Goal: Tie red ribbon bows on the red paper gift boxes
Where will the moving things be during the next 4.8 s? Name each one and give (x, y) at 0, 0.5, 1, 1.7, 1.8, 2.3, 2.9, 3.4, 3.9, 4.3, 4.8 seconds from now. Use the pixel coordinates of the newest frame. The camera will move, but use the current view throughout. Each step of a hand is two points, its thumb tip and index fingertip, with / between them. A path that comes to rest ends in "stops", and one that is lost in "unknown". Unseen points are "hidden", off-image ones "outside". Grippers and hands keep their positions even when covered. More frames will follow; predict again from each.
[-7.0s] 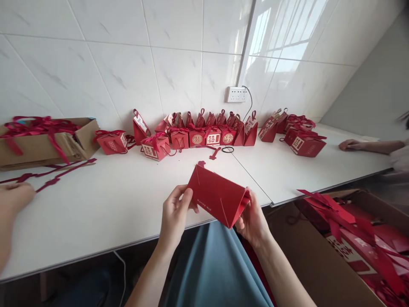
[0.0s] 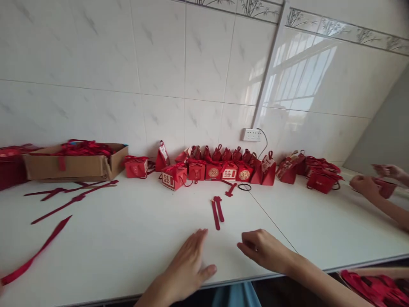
red gift box with cord handles: (174, 177) (173, 177) (182, 176) (205, 195) (203, 196) (206, 207) (206, 207) (206, 207) (206, 207) (206, 207) (199, 230)
red satin ribbon: (174, 169) (174, 168) (180, 169) (202, 195) (200, 196) (206, 198) (204, 200) (204, 200) (204, 201) (208, 192) (204, 212)
left hand: (212, 267)/(206, 231) (176, 186)/(160, 178) (183, 184)/(171, 173) (198, 212)/(194, 186) (196, 217)/(196, 192) (181, 199)/(180, 202) (194, 214)/(185, 224) (185, 209)/(176, 216) (182, 209)/(173, 214) (145, 191)/(137, 200) (139, 169)/(131, 181)
right hand: (237, 241)/(253, 254) (205, 202)/(211, 211) (212, 195)/(216, 203) (215, 200)/(215, 199) (214, 197)/(215, 200) (219, 194)/(219, 200) (219, 195)/(219, 204) (221, 193)/(222, 203) (223, 192)/(225, 201) (258, 180)/(261, 192) (263, 168)/(266, 179)

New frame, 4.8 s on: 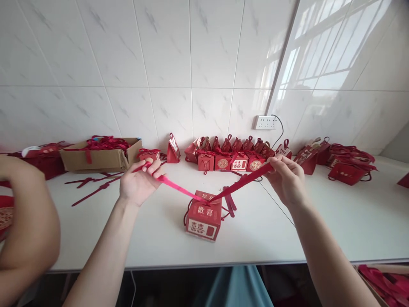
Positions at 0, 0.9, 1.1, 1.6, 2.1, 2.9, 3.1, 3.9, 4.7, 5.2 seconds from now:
red gift box with cord handles: (204, 217) (203, 226) (204, 224) (206, 222) (205, 221) (206, 221) (206, 219) stops
red satin ribbon: (208, 200) (208, 217) (210, 217) (208, 213) (208, 216) (206, 212) (195, 196) (213, 200) (182, 198) (191, 205)
left hand: (149, 161)/(143, 171) (200, 215)/(196, 214) (200, 211)/(200, 215) (200, 209)/(201, 212) (196, 209)/(199, 213) (196, 202)/(196, 202) (185, 187)/(185, 189) (158, 180)/(159, 182) (168, 157)/(170, 166) (156, 159)/(156, 168)
right hand: (272, 158)/(275, 170) (207, 210)/(203, 215) (208, 209)/(207, 216) (208, 207)/(208, 212) (211, 211)/(209, 212) (212, 213)/(213, 214) (211, 215)/(218, 214) (242, 162)/(237, 154) (219, 203)/(223, 206) (233, 200)/(237, 211)

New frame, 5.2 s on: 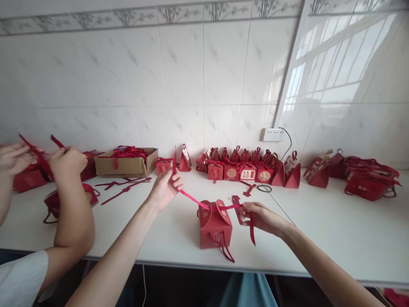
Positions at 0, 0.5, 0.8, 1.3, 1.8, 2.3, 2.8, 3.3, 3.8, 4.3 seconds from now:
red satin ribbon: (204, 206) (198, 198) (201, 198) (203, 195) (203, 195) (205, 187) (218, 150) (214, 149) (222, 150) (222, 152)
left hand: (178, 165)/(177, 172) (189, 167)/(189, 173) (193, 164)/(192, 169) (197, 161)/(197, 167) (197, 159)/(196, 165) (207, 156)/(206, 164) (217, 152)/(216, 161) (213, 150)/(214, 158) (218, 153)/(220, 154) (218, 153)/(219, 155)
right hand: (242, 204)/(246, 215) (254, 179)/(247, 182) (243, 179)/(239, 180) (237, 170)/(234, 168) (227, 177)/(225, 177) (230, 169)/(232, 177) (219, 157)/(217, 164) (222, 159)/(220, 159) (222, 156)/(222, 158) (219, 157)/(220, 154)

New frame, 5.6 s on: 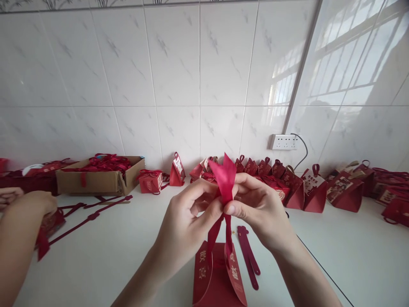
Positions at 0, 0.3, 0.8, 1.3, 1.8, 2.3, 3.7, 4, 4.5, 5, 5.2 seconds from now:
red gift box with cord handles: (218, 277) (218, 277) (218, 277) (218, 277) (218, 277) (218, 277) (218, 277) (218, 277) (218, 277) outside outside
red satin ribbon: (225, 184) (226, 186) (226, 187) (220, 195) (211, 205) (215, 203) (215, 215) (216, 247) (218, 250) (209, 302) outside
left hand: (229, 201)/(231, 199) (233, 208)/(236, 206) (226, 203)/(235, 197) (223, 188)/(225, 203) (210, 175)/(215, 186) (213, 186)/(220, 197) (177, 201)/(178, 207) (153, 226)/(155, 228) (183, 244)/(182, 238) (180, 306)/outside outside
right hand: (224, 207)/(223, 187) (229, 207)/(230, 201) (222, 204)/(228, 197) (220, 199)/(228, 198) (224, 218)/(213, 227) (219, 227)/(219, 207) (262, 205)/(262, 205) (295, 243)/(295, 243) (261, 261)/(268, 260) (230, 304)/outside outside

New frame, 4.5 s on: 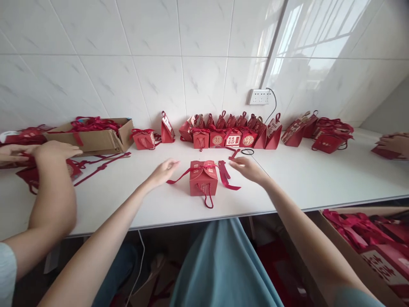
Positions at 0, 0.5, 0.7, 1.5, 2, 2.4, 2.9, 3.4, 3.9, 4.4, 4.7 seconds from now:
red gift box with cord handles: (203, 178) (198, 193) (196, 199) stops
red satin ribbon: (203, 168) (199, 184) (196, 189) (195, 189) (193, 185) (193, 186) (191, 184) (192, 185) (192, 185) (193, 185) (196, 187)
left hand: (180, 166)/(178, 167) (183, 183)/(177, 195) (182, 192)/(173, 202) (180, 191)/(171, 201) (179, 193)/(177, 194) (179, 184)/(181, 186) (183, 187)/(184, 192) (192, 174)/(192, 177) (191, 184)/(191, 186) (197, 188)/(199, 190) (196, 184)/(197, 193)
right hand: (229, 167)/(233, 168) (209, 178)/(216, 186) (210, 184)/(214, 189) (210, 185)/(211, 190) (196, 184)/(190, 188) (197, 184)/(197, 181) (195, 184)/(192, 184) (196, 186)/(193, 190) (196, 183)/(203, 178) (197, 183)/(202, 182) (200, 183)/(201, 184)

